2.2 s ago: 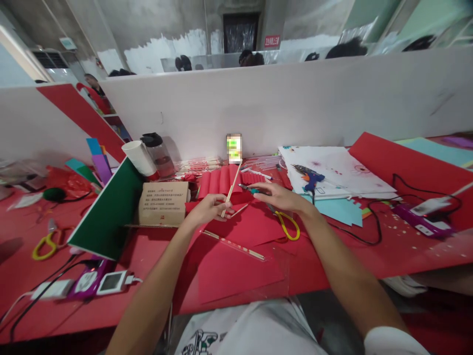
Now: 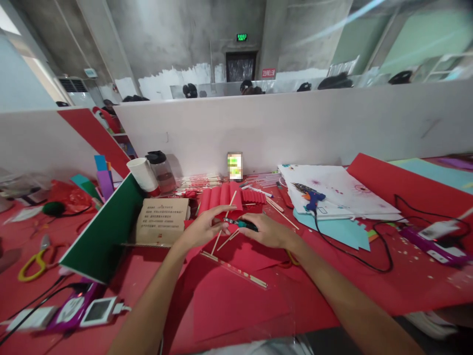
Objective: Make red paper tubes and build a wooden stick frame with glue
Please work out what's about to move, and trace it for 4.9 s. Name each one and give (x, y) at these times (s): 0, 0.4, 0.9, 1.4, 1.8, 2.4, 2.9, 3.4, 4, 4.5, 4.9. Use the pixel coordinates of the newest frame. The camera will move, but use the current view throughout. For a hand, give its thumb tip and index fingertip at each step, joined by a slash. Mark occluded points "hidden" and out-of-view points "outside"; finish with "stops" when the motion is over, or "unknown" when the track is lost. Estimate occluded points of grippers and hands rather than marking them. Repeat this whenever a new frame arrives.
teal-handled cutting pliers: (241, 224) (243, 224) (244, 225) (246, 223) (276, 208) (276, 218) (285, 231) stops
wooden stick: (225, 220) (224, 221) (224, 219) (219, 219) (237, 212) (241, 215) (241, 221) (255, 210) (240, 221) (237, 223) (237, 223)
short wooden stick: (228, 240) (228, 240) (228, 240) (228, 240) (228, 240) (228, 240) (227, 233) (226, 227) (232, 221) (234, 225) (234, 225)
left hand: (230, 225)/(237, 210) (229, 226)/(236, 209) (232, 229)/(237, 210) (229, 224)/(234, 206) (226, 231)/(239, 224) (228, 236)/(244, 228) (226, 238)/(244, 232) (229, 220)/(233, 208) (232, 216)/(233, 204) (236, 219)/(237, 210) (235, 220)/(239, 210)
right hand: (238, 230)/(236, 225) (235, 229)/(238, 227) (234, 229)/(238, 225) (235, 227)/(239, 224) (267, 212)/(272, 208) (271, 221)/(275, 211) (246, 225)/(237, 219) (255, 212)/(243, 198) (237, 221)/(238, 217) (235, 224)/(236, 226) (234, 224)/(234, 227)

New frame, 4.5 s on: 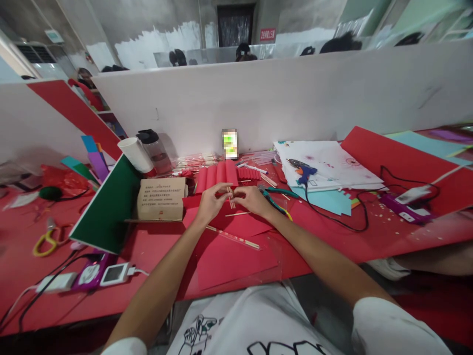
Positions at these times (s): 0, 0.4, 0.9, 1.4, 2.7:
wooden stick: (233, 198) (232, 198) (233, 194) (238, 187) (239, 217)
short wooden stick: (230, 198) (230, 198) (230, 194) (230, 185) (223, 200)
left hand: (231, 194)/(233, 186) (231, 195)/(234, 186) (231, 193)/(231, 181) (225, 194)/(225, 195) (211, 203)/(211, 203)
right hand: (231, 199)/(232, 201) (230, 199)/(230, 201) (229, 194)/(229, 197) (235, 185)/(237, 183) (250, 215)/(248, 214)

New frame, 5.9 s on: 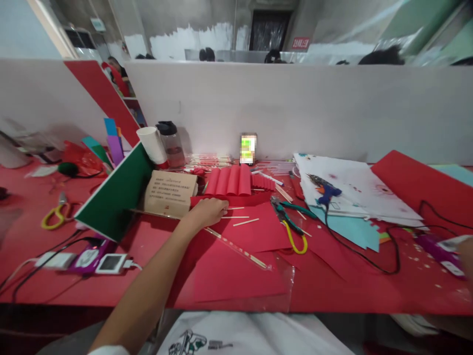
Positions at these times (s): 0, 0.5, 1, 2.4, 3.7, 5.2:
clear printed chopstick wrapper: (238, 248) (238, 248) (238, 248) (238, 248) (238, 248) (254, 200)
left hand: (222, 210)/(223, 213) (224, 210)/(224, 209) (220, 206)/(221, 211) (211, 204)/(218, 209) (214, 205)/(217, 207) (234, 210)/(231, 211)

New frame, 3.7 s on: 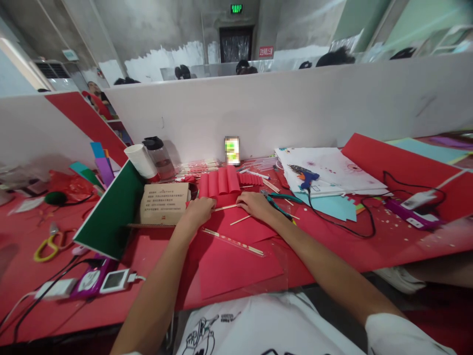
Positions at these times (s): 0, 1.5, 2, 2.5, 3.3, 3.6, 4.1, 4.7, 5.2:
clear printed chopstick wrapper: (234, 243) (240, 195) (235, 189) (236, 192) (241, 184) (237, 189) stops
left hand: (209, 209)/(212, 211) (227, 209)/(224, 211) (227, 197)/(224, 205) (231, 197)/(229, 205) (226, 191)/(226, 200) (228, 195)/(227, 203) (233, 196)/(233, 200) (233, 199)/(231, 203) (230, 202)/(233, 202)
right hand: (238, 205)/(237, 205) (251, 177)/(242, 187) (248, 176)/(243, 178) (238, 183)/(234, 186) (262, 168)/(263, 173) (242, 184)/(242, 186) (236, 188)/(238, 183) (244, 182)/(245, 173) (244, 184)/(246, 176)

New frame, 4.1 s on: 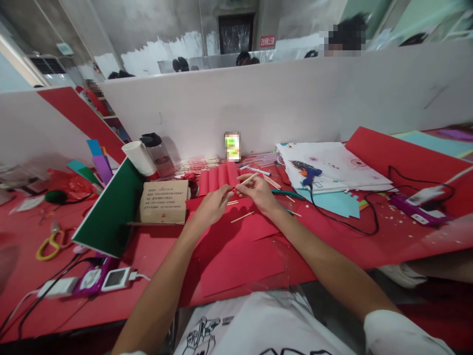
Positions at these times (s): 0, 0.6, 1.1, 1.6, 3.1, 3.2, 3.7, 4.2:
clear printed chopstick wrapper: (238, 186) (238, 188) (239, 190) (238, 192) (233, 197) (233, 197) (189, 167) hidden
long wooden chopstick: hidden hidden hidden hidden hidden hidden (230, 186) (227, 203)
long wooden chopstick: hidden hidden hidden hidden hidden hidden (234, 189) (231, 206)
left hand: (233, 194)/(233, 198) (233, 197)/(231, 201) (230, 200)/(233, 200) (232, 200)/(230, 204) (235, 201)/(234, 198) (233, 201)/(233, 199) (191, 171)/(191, 174) unknown
right hand: (236, 186)/(238, 181) (244, 180)/(246, 170) (244, 182)/(246, 174) (246, 182)/(247, 175) (239, 188)/(243, 189) (239, 188)/(243, 189) (249, 178)/(253, 179) (242, 196)/(242, 191)

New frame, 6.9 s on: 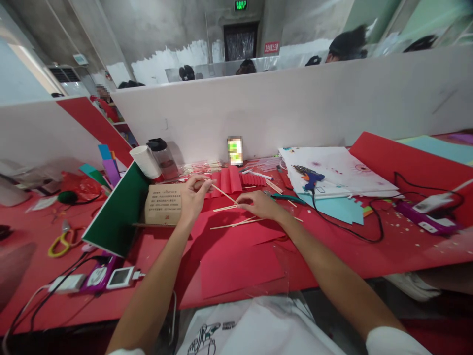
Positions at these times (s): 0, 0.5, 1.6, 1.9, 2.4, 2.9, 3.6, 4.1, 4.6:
short wooden stick: (225, 208) (232, 206) (232, 195) (235, 198) (234, 201) (232, 200) (229, 195) (229, 196) (236, 204)
long wooden chopstick: (224, 193) (243, 179) (246, 178) (243, 179) (238, 184) (237, 184) (253, 184) (254, 182) (238, 190)
left hand: (212, 180)/(209, 180) (220, 208)/(223, 211) (229, 203)/(229, 204) (235, 205)/(233, 208) (235, 207)/(233, 209) (235, 206)/(232, 209) (232, 201)/(230, 204) (231, 201)/(231, 202) (239, 208)/(238, 211)
right hand: (237, 205)/(236, 207) (242, 196)/(244, 198) (239, 196)/(239, 193) (235, 200)/(234, 198) (234, 200)/(233, 200) (235, 197)/(235, 194) (245, 188)/(241, 190) (250, 179)/(246, 187) (236, 193)/(235, 193)

